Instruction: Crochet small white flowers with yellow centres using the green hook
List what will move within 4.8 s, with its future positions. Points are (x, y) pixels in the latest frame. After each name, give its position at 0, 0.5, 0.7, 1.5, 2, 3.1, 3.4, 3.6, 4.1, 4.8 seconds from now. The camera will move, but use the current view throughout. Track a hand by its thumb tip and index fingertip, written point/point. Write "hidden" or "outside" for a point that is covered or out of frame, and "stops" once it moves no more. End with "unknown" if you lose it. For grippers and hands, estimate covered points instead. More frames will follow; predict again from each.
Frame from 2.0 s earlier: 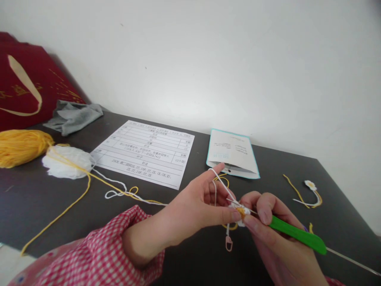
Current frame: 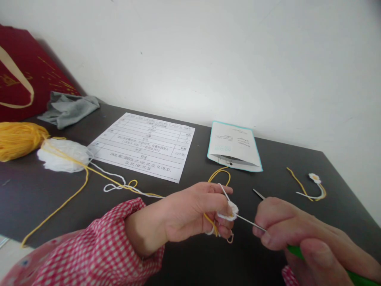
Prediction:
green crochet hook: (310, 257) (311, 233) (303, 237) (293, 216) (303, 223) (314, 223) (302, 221) (299, 221) (300, 213) (302, 221)
white and yellow crochet flower in progress: (229, 211) (233, 198) (237, 199) (244, 226) (251, 246) (261, 248) (256, 248) (253, 249) (250, 215) (238, 214)
left hand: (241, 214)/(240, 192) (249, 196)/(231, 162) (255, 203)/(228, 163) (220, 159)/(230, 156) (212, 173)/(217, 178) (256, 247)/(283, 182) (243, 217)/(258, 151) (203, 173)/(191, 149) (255, 229)/(263, 168) (258, 225)/(223, 162)
right hand: (309, 243)/(270, 252) (278, 208)/(266, 221) (240, 213)/(260, 219) (251, 220)/(268, 224) (258, 249)/(273, 232) (271, 257)/(281, 234) (262, 251)/(273, 231) (253, 249)/(273, 235) (250, 213)/(264, 218) (290, 202)/(265, 228)

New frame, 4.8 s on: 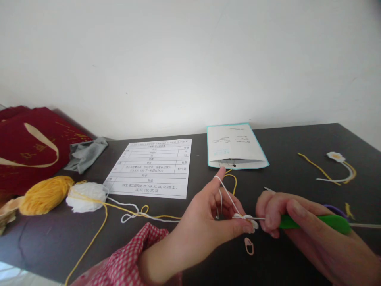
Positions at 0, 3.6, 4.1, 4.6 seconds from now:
green crochet hook: (310, 222) (297, 214) (272, 243) (275, 245)
white and yellow crochet flower in progress: (247, 222) (236, 214) (238, 221) (240, 224)
left hand: (266, 234)/(223, 168) (252, 217)/(250, 195) (249, 230)/(261, 210) (254, 234)/(263, 210)
right hand: (290, 203)/(274, 236) (275, 190)/(279, 224) (312, 276)/(277, 262) (310, 263)/(288, 273)

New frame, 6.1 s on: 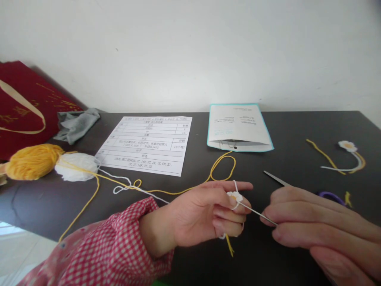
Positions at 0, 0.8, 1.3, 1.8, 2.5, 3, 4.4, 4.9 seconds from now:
green crochet hook: hidden (286, 237) (287, 245) (334, 251) (376, 266) (292, 243) (360, 239) (315, 201)
white and yellow crochet flower in progress: (235, 199) (242, 212) (242, 215) (246, 220) (245, 221) (244, 221) (243, 219) (239, 194)
left hand: (245, 208)/(263, 189) (252, 227)/(271, 212) (252, 229)/(269, 218) (256, 239)/(288, 234) (254, 237)/(281, 231) (249, 238)/(278, 231) (250, 235)/(283, 230) (255, 199)/(246, 163)

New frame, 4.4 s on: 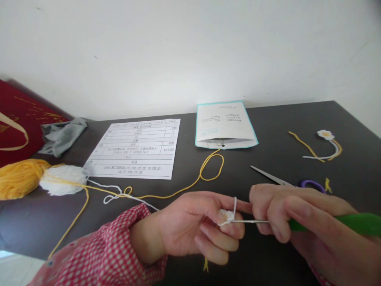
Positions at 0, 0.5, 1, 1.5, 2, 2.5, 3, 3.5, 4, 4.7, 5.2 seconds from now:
green crochet hook: (321, 225) (287, 192) (250, 185) (255, 191) (266, 189) (260, 179) (259, 179) (255, 174) (260, 170) (263, 172) (265, 172)
white and yellow crochet flower in progress: (226, 217) (224, 192) (216, 182) (214, 182) (219, 190) (226, 191) (225, 191) (227, 191) (234, 190) (236, 194) (232, 193)
left hand: (232, 232)/(262, 224) (237, 196)/(231, 161) (232, 190)/(213, 149) (230, 196)/(216, 149) (216, 179)/(215, 148) (234, 195)/(219, 149) (224, 185)/(219, 149) (228, 185)/(222, 152) (231, 191)/(225, 153) (227, 190)/(227, 155) (225, 196)/(228, 153)
right hand: (288, 197)/(290, 252) (267, 167)/(264, 204) (240, 156)/(238, 179) (218, 189)/(236, 182) (223, 188)/(241, 185) (227, 183)/(242, 179) (225, 187)/(240, 180) (222, 185)/(236, 176) (231, 182)/(245, 173) (233, 185)/(247, 178) (233, 184)/(250, 178)

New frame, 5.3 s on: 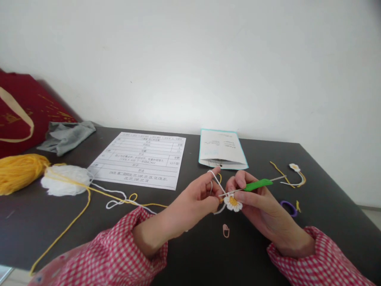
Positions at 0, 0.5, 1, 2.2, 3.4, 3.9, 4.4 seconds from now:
green crochet hook: (257, 185) (261, 189) (263, 191) (269, 191) (276, 229) (280, 209) hidden
white and yellow crochet flower in progress: (233, 202) (231, 206) (231, 208) (234, 204) (222, 203) stops
left hand: (226, 204)/(226, 169) (229, 206)/(222, 167) (239, 208)/(219, 167) (233, 207)/(217, 162) (227, 206)/(216, 166) (225, 203)/(214, 166) (229, 204)/(216, 166)
right hand: (234, 194)/(245, 191) (233, 200)/(243, 194) (233, 200)/(247, 197) (237, 197)/(252, 196) (260, 211)/(251, 227) (264, 186)/(258, 217) unknown

